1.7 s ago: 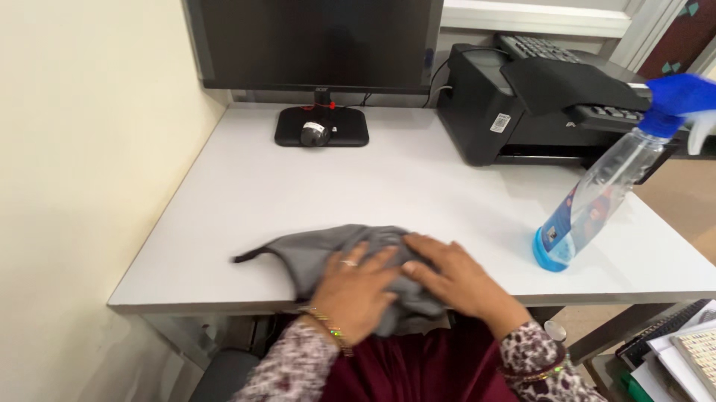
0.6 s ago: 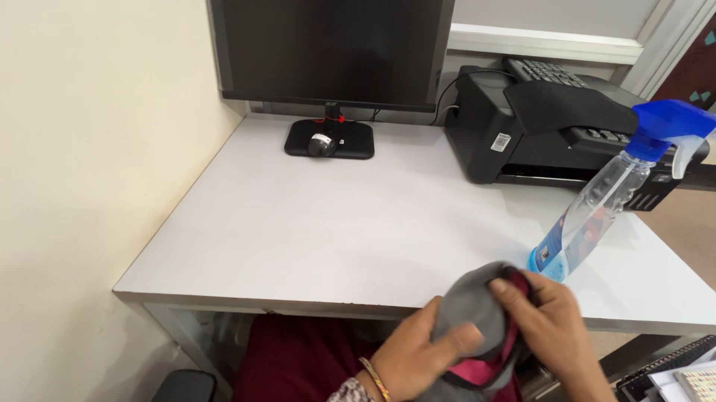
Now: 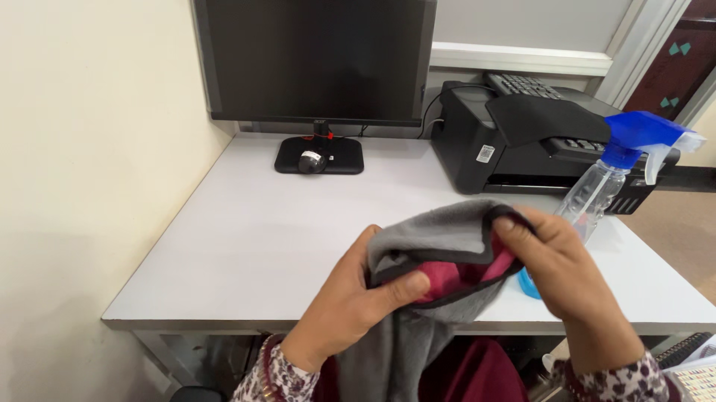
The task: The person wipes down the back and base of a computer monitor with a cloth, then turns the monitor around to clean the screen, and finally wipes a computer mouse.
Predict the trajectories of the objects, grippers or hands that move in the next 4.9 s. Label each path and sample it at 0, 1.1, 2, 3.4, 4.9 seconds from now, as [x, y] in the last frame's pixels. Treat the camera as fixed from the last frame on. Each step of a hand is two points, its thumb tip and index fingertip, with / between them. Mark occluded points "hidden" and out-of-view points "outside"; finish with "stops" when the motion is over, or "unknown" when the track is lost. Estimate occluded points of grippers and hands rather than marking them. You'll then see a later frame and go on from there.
grey and pink cleaning cloth: [431, 274] [486, 337] outside [369, 241] [364, 205]
left hand: [415, 283]/[410, 258] [393, 321]/[398, 292] outside [224, 140]/[253, 128] [381, 154]/[365, 106]
right hand: [502, 225]/[484, 232] [593, 255]/[573, 255] outside [501, 129]/[482, 124] [405, 139]/[385, 126]

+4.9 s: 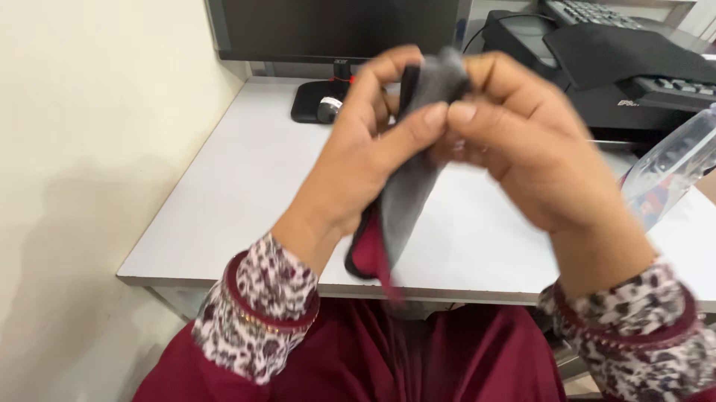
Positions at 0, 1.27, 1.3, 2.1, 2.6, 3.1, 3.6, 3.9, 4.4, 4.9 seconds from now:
grey and pink cleaning cloth: [405, 179] [410, 203] [415, 201] [404, 221] [390, 230] [433, 238] [384, 222] [384, 222] [384, 222] [402, 218]
clear spray bottle with blue nozzle: [669, 173] [669, 173] [669, 173] [669, 173] [669, 173] [530, 190] [461, 195] [475, 203] [502, 207] [443, 185]
left hand: [431, 122]/[411, 62] [453, 216]/[431, 186] [453, 215]/[432, 185] [455, 244]/[441, 199] [446, 234]/[408, 203] [473, 224]/[436, 182] [476, 236]/[456, 170] [473, 238]/[437, 166] [458, 252]/[455, 178] [401, 182]/[431, 182]
right hand: [464, 105]/[437, 87] [470, 231]/[480, 198] [474, 224]/[485, 192] [457, 233]/[471, 204] [616, 238]/outside [536, 248]/[550, 177] [460, 247]/[469, 163] [440, 225]/[452, 177] [472, 256]/[466, 212] [445, 254]/[446, 212]

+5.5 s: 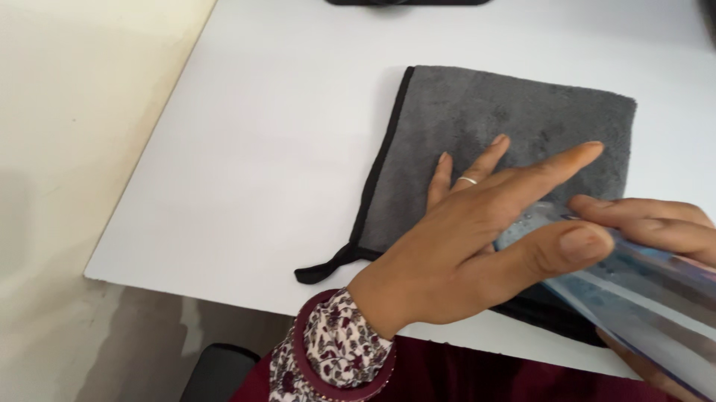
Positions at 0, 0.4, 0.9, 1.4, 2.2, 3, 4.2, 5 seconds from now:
grey and pink cleaning cloth: [492, 190] [472, 189] [477, 190] [467, 187] [533, 194] [401, 153] [557, 63] [551, 13]
clear spray bottle with blue nozzle: [649, 307] [658, 325] [669, 325] [664, 344] [656, 273] outside outside outside
left hand: [573, 249]/[586, 153] [544, 234]/[550, 144] [524, 208]/[529, 104] [504, 206]/[522, 116] [552, 199]/[572, 102] [552, 269]/[488, 150] [695, 113]/[681, 22] outside
right hand: [579, 306]/[618, 221] [601, 309]/[599, 236] [546, 314]/[584, 223] [540, 266]/[549, 222] [618, 294]/[641, 192] outside [624, 16]/[652, 18] outside

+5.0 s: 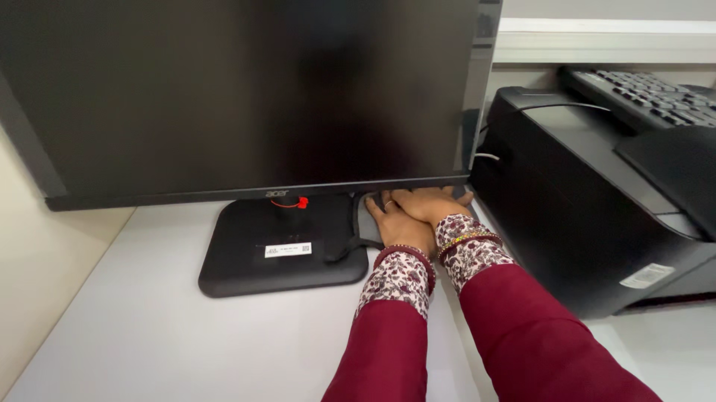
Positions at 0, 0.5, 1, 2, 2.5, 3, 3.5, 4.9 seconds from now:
grey and pink cleaning cloth: [408, 212] [431, 211] [458, 237] outside [307, 378] [369, 342] stops
left hand: [445, 221]/[416, 189] [481, 234]/[459, 187] [528, 310]/[497, 238] outside outside [285, 295]/[285, 279] [280, 183]/[279, 177] [288, 157]/[286, 145]
right hand: [392, 189]/[403, 176] [428, 194]/[447, 180] [454, 245]/[490, 229] outside outside [374, 327]/[381, 275] [347, 184]/[349, 182] [342, 161]/[349, 147]

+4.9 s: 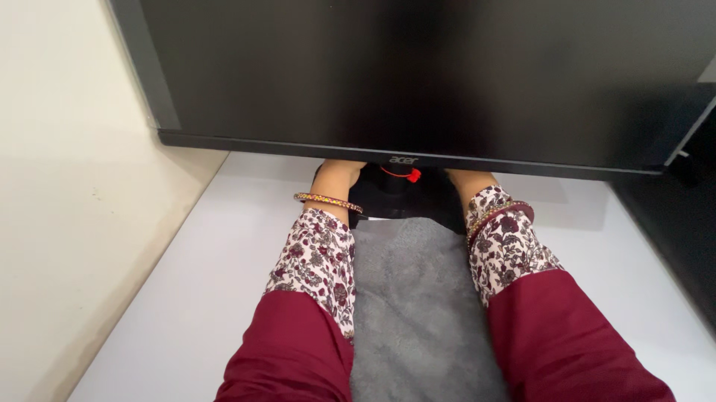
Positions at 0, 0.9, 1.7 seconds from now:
left hand: [381, 123]/[377, 111] [377, 129]/[373, 117] [388, 143]/[388, 137]
right hand: [430, 134]/[437, 120] [431, 140]/[439, 121] [467, 150]/[474, 135]

